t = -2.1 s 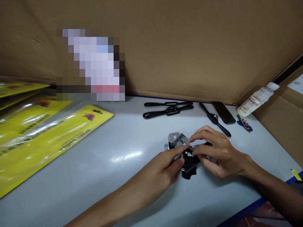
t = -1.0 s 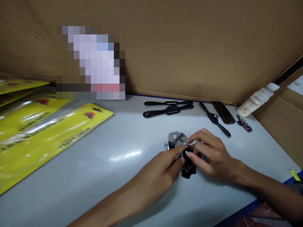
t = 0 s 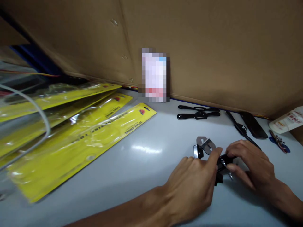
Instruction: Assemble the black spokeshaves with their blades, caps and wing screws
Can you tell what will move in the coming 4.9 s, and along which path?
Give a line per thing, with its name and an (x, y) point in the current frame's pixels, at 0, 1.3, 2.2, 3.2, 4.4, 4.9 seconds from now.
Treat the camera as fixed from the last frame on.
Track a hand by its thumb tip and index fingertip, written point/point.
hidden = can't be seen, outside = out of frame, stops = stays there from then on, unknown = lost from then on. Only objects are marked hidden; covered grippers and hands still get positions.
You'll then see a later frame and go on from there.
black spokeshave: (223, 165) (237, 132) stops
black spokeshave: (200, 115) (190, 133) (188, 127) (203, 138) (212, 152) (202, 137)
slotted steel blade: (208, 146) (208, 146) (208, 146) (220, 151) (211, 149) (199, 135)
black cap plate: (219, 179) (219, 179) (219, 179) (219, 179) hidden (226, 167)
silver wing screw: (223, 162) (238, 131) stops
left hand: (213, 171)/(221, 151) (188, 135)/(185, 136) (192, 132)/(186, 137) (206, 136)/(199, 147) (218, 149)/(209, 163) (205, 139)/(198, 156)
right hand: (226, 161)/(227, 161) (225, 145)/(220, 143) (216, 157)/(218, 154) (220, 147)/(221, 154) (223, 150)/(221, 155) (224, 156)/(234, 159)

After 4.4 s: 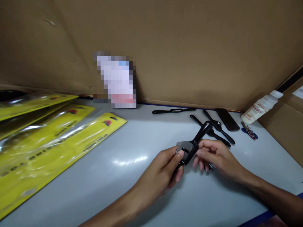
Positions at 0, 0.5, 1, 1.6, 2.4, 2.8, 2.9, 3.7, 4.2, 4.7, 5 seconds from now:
black spokeshave: (187, 152) (176, 140) (183, 149) (192, 163) (190, 162) (188, 162) (189, 162) (189, 150) stops
slotted steel blade: (185, 149) (173, 138) (181, 146) (191, 158) hidden hidden hidden hidden hidden hidden hidden
black cap plate: hidden (204, 164) (205, 156) (199, 153) (192, 156) (190, 157) (190, 158) (187, 148) (189, 150) stops
left hand: (189, 149)/(183, 164) (178, 141)/(171, 159) (186, 147)/(178, 164) (192, 157)/(186, 172) (191, 154)/(189, 168) (189, 152)/(188, 170) (190, 152)/(188, 170) (193, 151)/(188, 161) (195, 153)/(194, 164) (195, 153)/(191, 166) (193, 152)/(189, 165)
right hand: (196, 148)/(197, 154) (202, 153)/(212, 154) (200, 156)/(209, 162) (202, 153)/(196, 153) (195, 154)/(197, 155) (195, 155)/(189, 151) (195, 155)/(188, 153) (195, 158)/(199, 158) (197, 154)/(201, 164) stops

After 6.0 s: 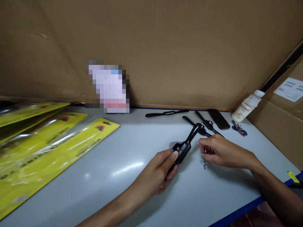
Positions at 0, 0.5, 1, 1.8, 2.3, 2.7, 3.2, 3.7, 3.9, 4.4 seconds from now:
black spokeshave: (181, 151) (185, 160) (184, 163) (184, 163) (186, 162) (184, 162) (184, 163) (186, 165) stops
black cap plate: (180, 149) (185, 157) hidden hidden (185, 159) (184, 161) (184, 162) stops
silver wing screw: (202, 153) (186, 151) (180, 155) (179, 156) (183, 156) (181, 157) (182, 158) (184, 159) (185, 160) hidden
left hand: (181, 151)/(173, 167) (183, 158)/(180, 171) (186, 161)/(181, 171) (184, 160)/(184, 165) (187, 159)/(188, 151) (184, 160)/(188, 152) (184, 162)/(187, 152) stops
right hand: (205, 155)/(201, 156) (187, 151)/(185, 153) (188, 154)/(183, 160) (187, 154)/(183, 159) (186, 151)/(182, 158) (184, 152)/(181, 158) (185, 161)/(184, 164) (185, 154)/(182, 159) (188, 159)/(181, 156) (185, 155)/(188, 161)

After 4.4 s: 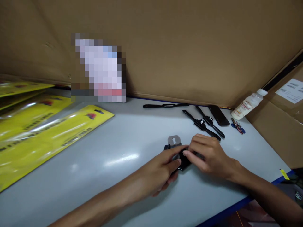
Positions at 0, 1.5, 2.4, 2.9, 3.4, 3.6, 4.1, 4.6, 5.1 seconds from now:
black spokeshave: (184, 161) (185, 163) (184, 165) (184, 165) (184, 166) (187, 165) (186, 166) stops
black cap plate: (184, 159) (184, 162) (184, 163) (184, 164) (184, 164) (186, 162) (185, 164) stops
left hand: (183, 158)/(184, 147) (187, 159)/(188, 151) (186, 160)/(188, 150) (186, 162)/(190, 152) (187, 162)/(190, 152) (188, 162)/(190, 150) (186, 162)/(191, 153) (188, 163)/(192, 152) (187, 164)/(192, 155)
right hand: (186, 150)/(189, 156) (190, 159)/(181, 156) (185, 156)/(189, 162) (184, 157)/(187, 163) (186, 162)/(186, 162) (188, 153)/(195, 162) (192, 160)/(180, 158) (187, 158)/(194, 166) (191, 163)/(180, 159)

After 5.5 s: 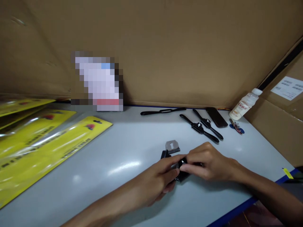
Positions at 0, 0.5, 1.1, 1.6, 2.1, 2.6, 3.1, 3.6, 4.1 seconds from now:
black spokeshave: (182, 172) (183, 173) (184, 173) (185, 172) (185, 174) (184, 175) (184, 175) (184, 177) (185, 178)
silver wing screw: (183, 163) (184, 165) (185, 166) (185, 165) (185, 166) (183, 167) (184, 168) stops
left hand: (186, 168)/(189, 158) (187, 169)/(191, 161) (182, 169)/(188, 161) (183, 169)/(187, 159) (185, 171)/(189, 161) (185, 172)/(190, 164) (185, 172)/(189, 162) (184, 173)/(190, 176) (185, 174)/(189, 178)
right hand: (183, 165)/(189, 171) (184, 170)/(182, 166) (187, 168)/(180, 165) (189, 164)/(182, 166) (186, 166)/(187, 168) (183, 171)/(184, 165) (188, 169)/(181, 172) (189, 172)/(177, 170) (184, 175)/(184, 171)

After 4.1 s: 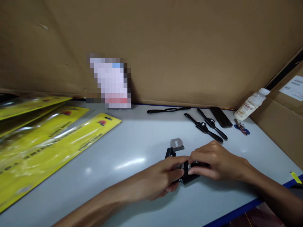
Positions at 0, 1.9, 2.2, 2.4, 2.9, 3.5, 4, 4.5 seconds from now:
black spokeshave: (189, 175) (207, 133) (212, 134) (204, 133) stops
black spokeshave: (170, 110) (170, 110) (171, 109) (170, 110) (172, 111) (164, 122) (188, 164) (190, 170)
slotted steel blade: (177, 144) (177, 144) (177, 144) (177, 144) (176, 143) (195, 136) (194, 147) (191, 157)
silver wing screw: (189, 166) (201, 131) stops
left hand: (189, 172)/(193, 175) (168, 117)/(168, 111) (172, 111)/(169, 110) (171, 111)/(166, 111) (173, 114)/(168, 113) (166, 123)/(156, 132) (186, 162)/(173, 174) (184, 166)/(179, 164)
right hand: (188, 172)/(188, 168) (204, 140)/(206, 142) (209, 136)/(211, 140) (200, 140)/(204, 143) (176, 150)/(176, 141) (190, 140)/(197, 139) (191, 150)/(199, 147) (186, 165)/(196, 164)

